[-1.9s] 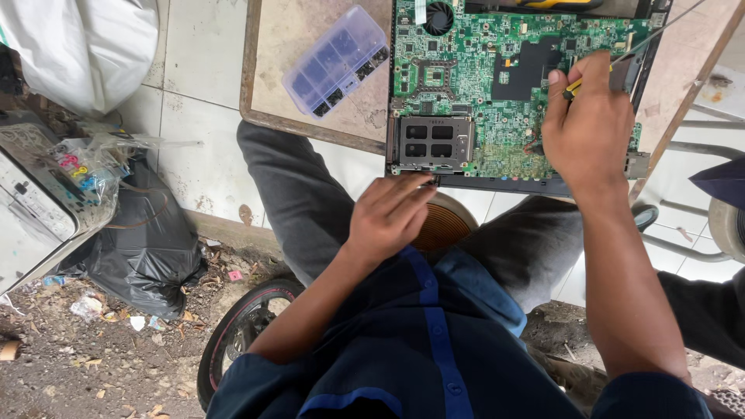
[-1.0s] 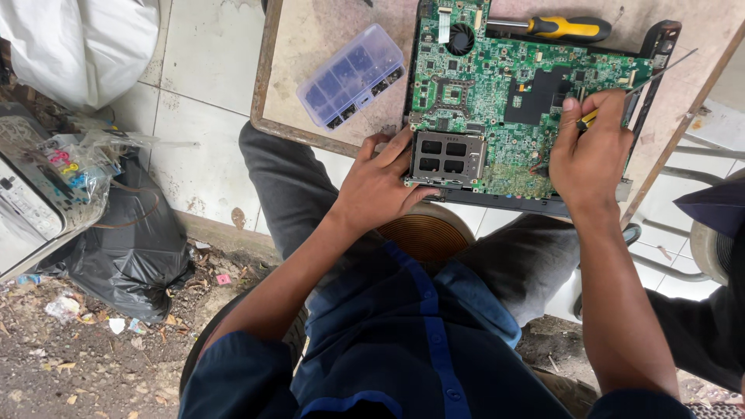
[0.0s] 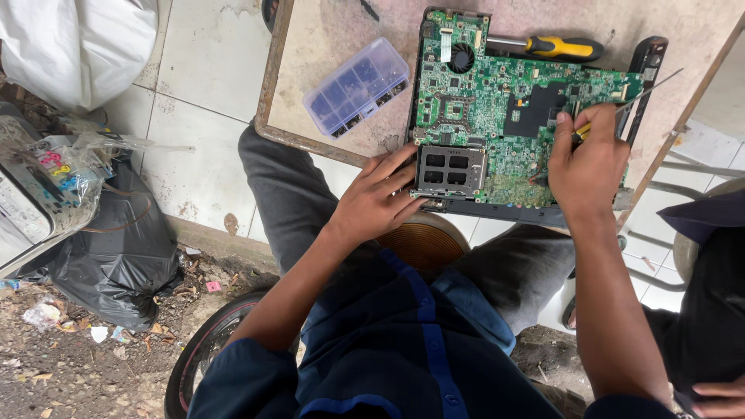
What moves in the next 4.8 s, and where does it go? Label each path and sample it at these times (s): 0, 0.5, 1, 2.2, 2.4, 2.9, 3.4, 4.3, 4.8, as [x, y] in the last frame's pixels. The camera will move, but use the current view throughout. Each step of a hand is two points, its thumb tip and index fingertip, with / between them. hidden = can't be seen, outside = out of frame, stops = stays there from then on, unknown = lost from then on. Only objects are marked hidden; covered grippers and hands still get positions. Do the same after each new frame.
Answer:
green laptop motherboard: [508, 125] [503, 125] [502, 127] [506, 126] [508, 126] [548, 121] [558, 108] stops
black and copper laptop bottom case: [508, 211] [502, 210] [500, 206] [421, 179] [419, 180] [453, 175] [484, 177] [490, 184] [494, 186]
thin long screwdriver with small yellow handle: [613, 113] [615, 115] [616, 117] [625, 94] [629, 86] [663, 61] [676, 32] [671, 38] [682, 19]
left hand: [428, 197]/[408, 193] [415, 190]/[401, 199] [406, 168]/[400, 172] [410, 156]/[403, 153] [409, 135]/[408, 116] [439, 123]/[442, 129] [437, 93]/[445, 50] [436, 68]/[439, 55] [440, 75]/[444, 57]
right hand: [563, 114]/[580, 127] [565, 115]/[583, 131] [563, 117]/[579, 138] [569, 78]/[594, 97] [574, 71]/[600, 93] [612, 46]/[646, 66] [611, 33]/[637, 54] [600, 38]/[624, 55] [623, 3]/[643, 23]

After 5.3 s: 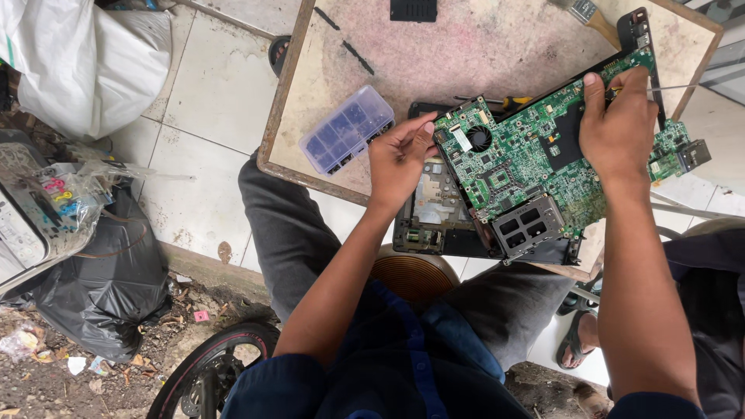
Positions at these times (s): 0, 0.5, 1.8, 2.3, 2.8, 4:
green laptop motherboard: [545, 159] [542, 164] [574, 183] [562, 188] [553, 189] [547, 188]
black and copper laptop bottom case: [483, 228] [480, 233] [487, 191] [507, 126] [525, 132] [524, 131]
thin long screwdriver with small yellow handle: [646, 90] [647, 101] [698, 116] [676, 124] [665, 129] [660, 130]
left hand: [432, 129]/[436, 115] [432, 126]/[435, 114] [441, 135]/[436, 142] [422, 130]/[438, 129] stops
right hand: [592, 74]/[613, 87] [587, 87]/[610, 97] [638, 99]/[660, 116] [622, 107]/[641, 123] [613, 113]/[630, 128] [602, 119]/[624, 136]

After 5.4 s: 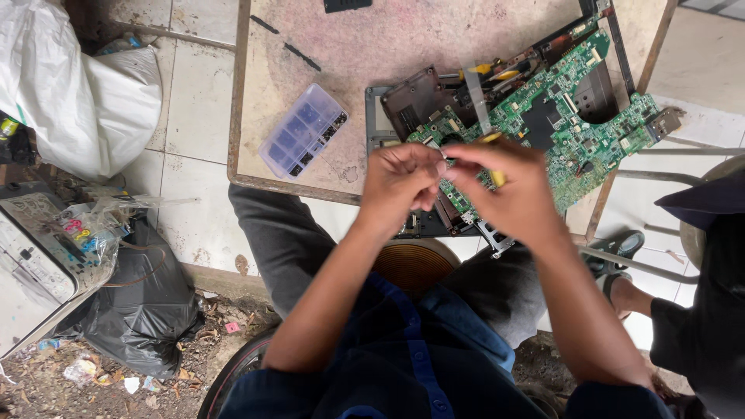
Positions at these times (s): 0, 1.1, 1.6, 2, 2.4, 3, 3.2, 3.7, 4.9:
green laptop motherboard: [526, 137] [526, 137] [526, 137] [526, 137] [526, 137] [526, 137] [526, 137] [526, 137] [516, 161]
translucent purple screw organizer box: [304, 132] [304, 127] [291, 132] [283, 131] [308, 119] [309, 114] [304, 97] [297, 87] [297, 87]
thin long screwdriver with small yellow handle: [485, 126] [425, 95] [342, 61] [333, 59] [561, 65] [560, 121] [561, 113] [564, 113] [627, 177]
left hand: [442, 170]/[446, 163] [299, 164]/[294, 121] [259, 116]/[268, 105] [257, 109]/[264, 96] [317, 150]/[324, 124] [322, 140]/[327, 122] [311, 123]/[325, 107] [354, 137]/[352, 107] [450, 174]/[416, 133]
right hand: [447, 170]/[442, 157] [393, 134]/[390, 135] [335, 104]/[333, 103] [328, 96]/[318, 92] [501, 98]/[498, 91] [513, 140]/[511, 135] [512, 143]/[511, 140] [510, 146]/[507, 141] [589, 161]/[609, 136]

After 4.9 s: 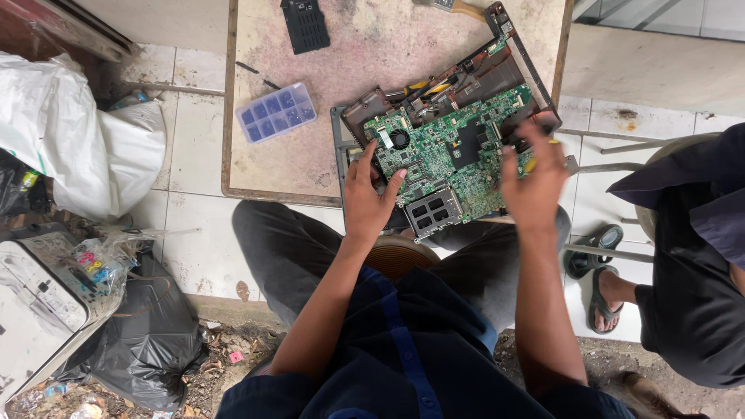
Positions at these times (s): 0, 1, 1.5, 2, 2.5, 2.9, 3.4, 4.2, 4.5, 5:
green laptop motherboard: [459, 157] [453, 150] [443, 163] [439, 166] [442, 89] outside outside [261, 40] stops
black and copper laptop bottom case: [454, 98] [454, 98] [454, 98] [454, 98] [454, 98] [454, 98] [440, 134] [449, 137] stops
thin long screwdriver with small yellow handle: [538, 157] [629, 133] [622, 165] [588, 129] [632, 68] [482, 27] [465, 119] [462, 121] [464, 125] [465, 128]
left hand: [401, 170]/[371, 140] [391, 176]/[366, 146] [377, 178]/[362, 151] [363, 177]/[342, 136] [350, 142]/[353, 110] [253, 32]/[242, 24] [248, 11]/[229, 6] [327, 77]/[317, 45] [372, 127]/[354, 92] [358, 129]/[336, 97]
right hand: [510, 149]/[518, 126] [610, 91]/[612, 121] [593, 164]/[611, 152] [589, 180]/[587, 190] [639, 125]/[636, 120] [460, 35]/[455, 42] [424, 156]/[430, 137] [424, 163]/[431, 143] stops

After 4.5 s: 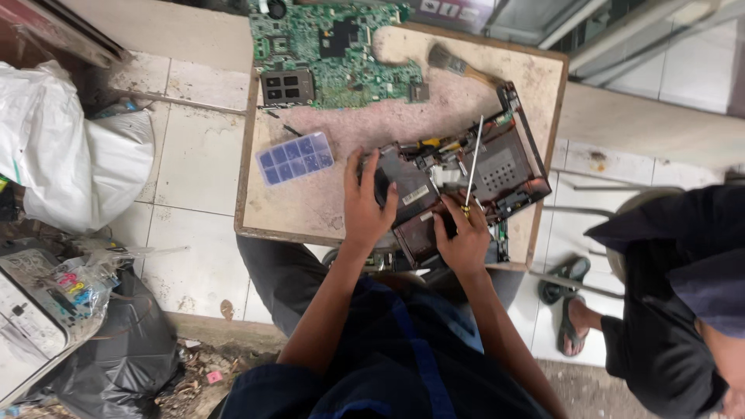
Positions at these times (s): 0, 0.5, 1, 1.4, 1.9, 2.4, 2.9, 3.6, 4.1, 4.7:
black and copper laptop bottom case: [456, 186] [450, 189] [448, 191] [446, 192] [451, 187] [353, 151] [299, 164] [321, 186] [298, 191] [249, 207]
gray laptop palmrest panel: [402, 258] [402, 258] [402, 258] [402, 258] [402, 258] [402, 258] [425, 231] [426, 223] [426, 221] [429, 214]
thin long screwdriver with small yellow handle: [471, 180] [474, 184] [472, 186] [472, 189] [477, 193] [528, 232] [542, 196] [542, 191] [513, 184] [537, 183]
left hand: [389, 180]/[375, 148] [375, 180]/[357, 151] [369, 180]/[369, 155] [370, 179]/[354, 151] [389, 194]/[394, 192] [281, 169]/[281, 165] [230, 198]/[233, 198] [247, 211]/[251, 211] [226, 223]/[227, 222] [179, 249]/[181, 246]
right hand: [438, 213]/[444, 195] [438, 213]/[442, 195] [440, 211]/[443, 197] [440, 212]/[442, 201] [441, 214]/[446, 197] [499, 226]/[525, 212] [457, 221]/[515, 192] [459, 222]/[515, 186] [455, 214]/[497, 188] [460, 205]/[515, 179]

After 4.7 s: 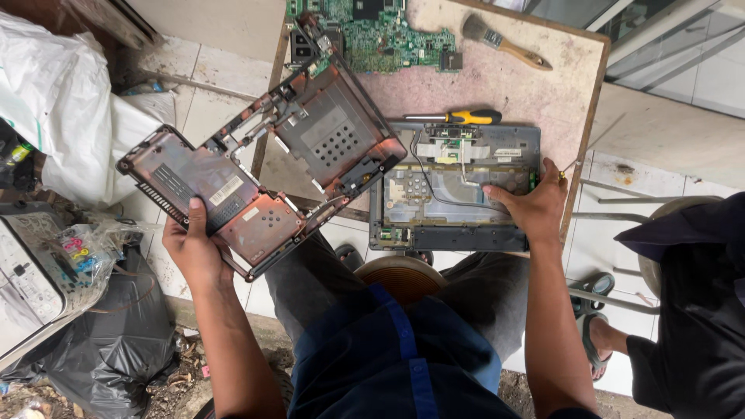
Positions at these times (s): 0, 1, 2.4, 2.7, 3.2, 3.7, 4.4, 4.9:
black and copper laptop bottom case: [268, 165] [356, 210] [370, 223] [362, 229] [343, 224] [367, 227] [408, 241] [417, 237]
thin long screwdriver with small yellow handle: [575, 162] [465, 161] [465, 161] [465, 161] [458, 163] [554, 152] [559, 151] [564, 152]
screwdriver with thick yellow and black handle: [466, 118] [469, 117] [353, 27] [362, 27] stops
left hand: [191, 199]/[193, 197] [284, 209]/[286, 206] [300, 222]/[307, 218] [292, 226]/[295, 221] [275, 214]/[278, 216] [304, 211]/[306, 210] [342, 207]/[346, 194] [348, 205]/[353, 192]
right hand: [488, 183]/[550, 159] [481, 134]/[481, 120] [362, 46]/[358, 4] [395, 51]/[397, 10] [466, 163]/[468, 159] [514, 166]/[547, 175] [516, 161]/[541, 174] [521, 166]/[543, 173]

